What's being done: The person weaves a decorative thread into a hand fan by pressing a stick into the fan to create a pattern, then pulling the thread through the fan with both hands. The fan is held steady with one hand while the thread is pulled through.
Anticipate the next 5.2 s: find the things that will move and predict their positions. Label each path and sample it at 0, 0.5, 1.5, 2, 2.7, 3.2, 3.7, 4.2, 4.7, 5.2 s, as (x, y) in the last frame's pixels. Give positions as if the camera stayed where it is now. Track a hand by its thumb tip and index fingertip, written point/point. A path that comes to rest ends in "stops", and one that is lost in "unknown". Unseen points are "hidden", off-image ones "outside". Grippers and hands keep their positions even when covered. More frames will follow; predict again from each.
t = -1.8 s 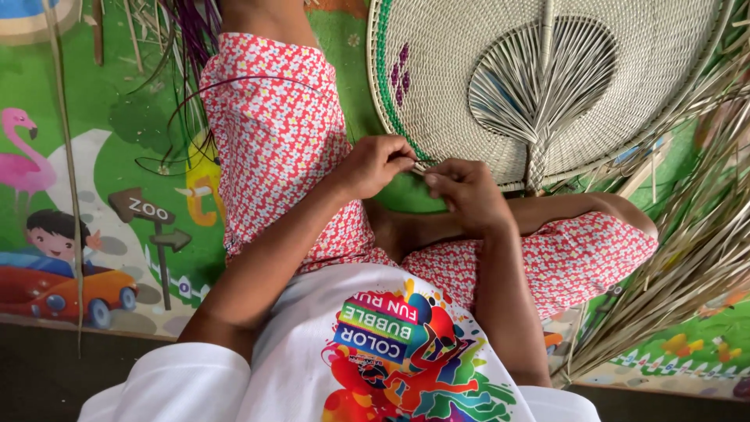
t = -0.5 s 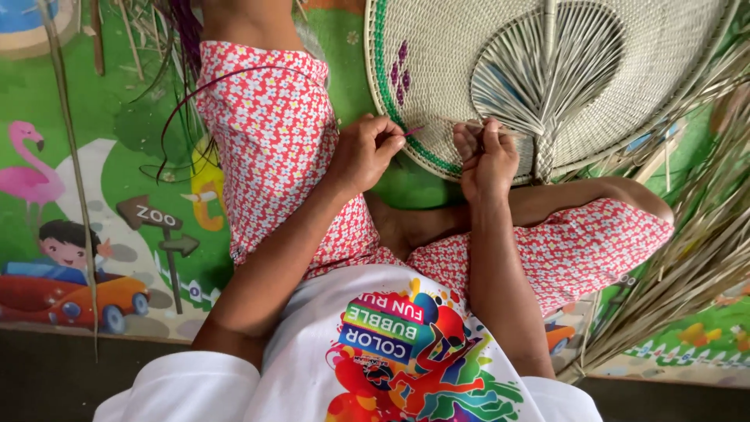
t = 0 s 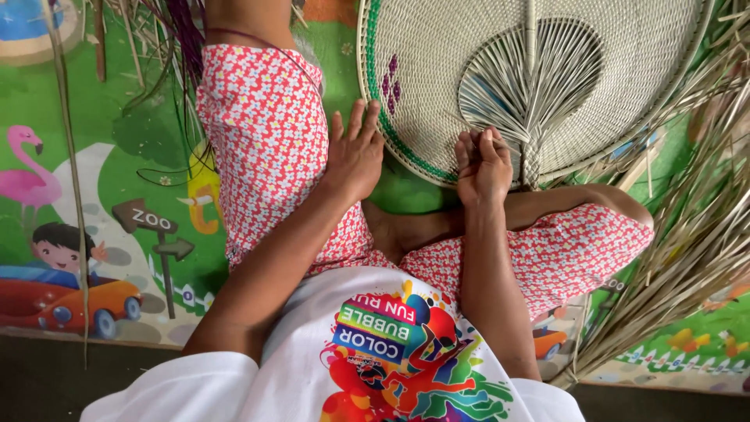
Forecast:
thin wooden needle stick: (469, 131) (452, 126) (443, 124) (440, 124) (421, 127) (427, 114) (428, 105) (430, 104) (435, 97) (424, 99)
right hand: (489, 134)/(490, 129) (476, 130)/(477, 127) (461, 127)/(462, 124) (457, 127)/(458, 124) (416, 127)/(425, 129) (430, 111)/(438, 111) (430, 98)/(441, 99) (429, 97)/(437, 99) (432, 93)/(442, 90) (426, 93)/(437, 91)

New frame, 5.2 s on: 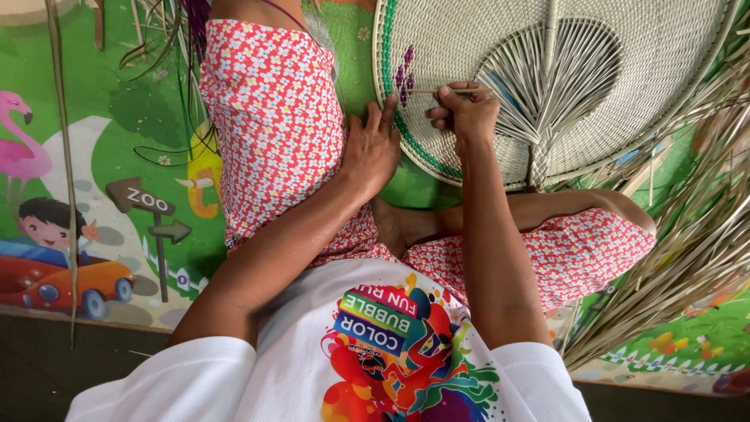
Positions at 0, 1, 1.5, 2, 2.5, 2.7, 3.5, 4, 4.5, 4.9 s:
thin wooden needle stick: (438, 91) (441, 86) (441, 88) (427, 91) (424, 93) stops
left hand: (393, 143)/(390, 137) (391, 133)/(392, 122) (391, 133)/(393, 95) (388, 134)/(391, 125) (382, 137)/(389, 124) (385, 141)/(387, 131) (388, 141)/(389, 131) (389, 143)/(389, 133) (387, 141)/(388, 130) (382, 138)/(388, 124)
right hand: (441, 85)/(452, 85) (469, 84)/(472, 80) (470, 81)/(472, 85) (454, 98)/(449, 87) (459, 98)/(447, 87) (455, 101)/(445, 91) (453, 98)/(441, 87) (453, 100)/(443, 92) (448, 97)/(438, 91) (459, 103)/(442, 88)

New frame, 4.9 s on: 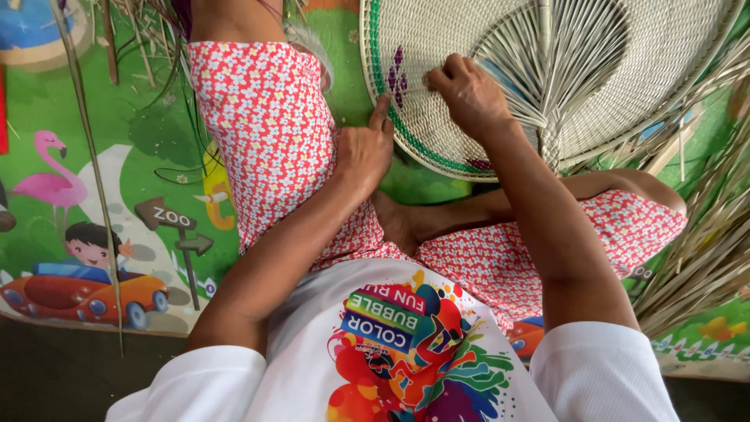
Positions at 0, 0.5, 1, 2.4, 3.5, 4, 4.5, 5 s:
purple decorative thread: (270, 11) (270, 11) (397, 112) (379, 94) (385, 91) stops
left hand: (379, 137)/(385, 122) (383, 133)/(383, 108) (389, 118)/(381, 120) (373, 91)/(372, 102) (371, 88)/(371, 96) (371, 93)/(371, 97) (368, 95)/(373, 99) (368, 99)/(369, 99)
right hand: (453, 93)/(434, 79) (448, 91)/(434, 77) (429, 85)/(431, 79) (443, 85)/(438, 84) (448, 86)/(441, 84) (454, 86)/(444, 86) stops

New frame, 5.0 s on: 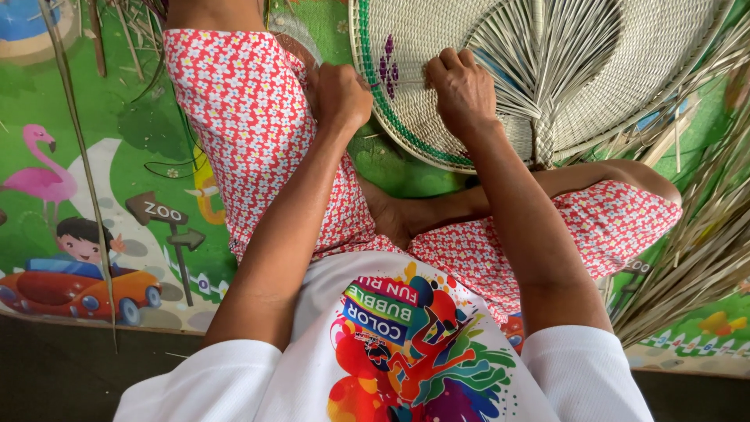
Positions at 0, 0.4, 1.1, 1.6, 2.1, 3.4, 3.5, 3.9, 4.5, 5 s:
thin wooden needle stick: (410, 81) (410, 80) (473, 32) (403, 63) (638, 45) (430, 56) (435, 53) (421, 57) stops
purple decorative thread: (376, 84) (384, 83) (395, 83) (395, 87) (505, 65) (536, 79) (536, 67) (536, 69) (544, 67) (556, 67)
left hand: (359, 92)/(360, 93) (367, 90)/(367, 90) (361, 88)/(356, 86) (369, 88)/(363, 83) (368, 78)/(365, 78) (383, 152)/(386, 117) (382, 153)/(386, 117) (389, 153)/(387, 118) (383, 151)/(387, 118) (383, 151)/(386, 118)
right hand: (446, 80)/(434, 79) (441, 77)/(437, 78) (489, 60)/(491, 56) (402, 86)/(410, 86) (651, 60)/(641, 52) (430, 69)/(439, 78) (433, 64)/(441, 70) (420, 71)/(430, 74) (417, 78)/(428, 78) (413, 80)/(428, 79)

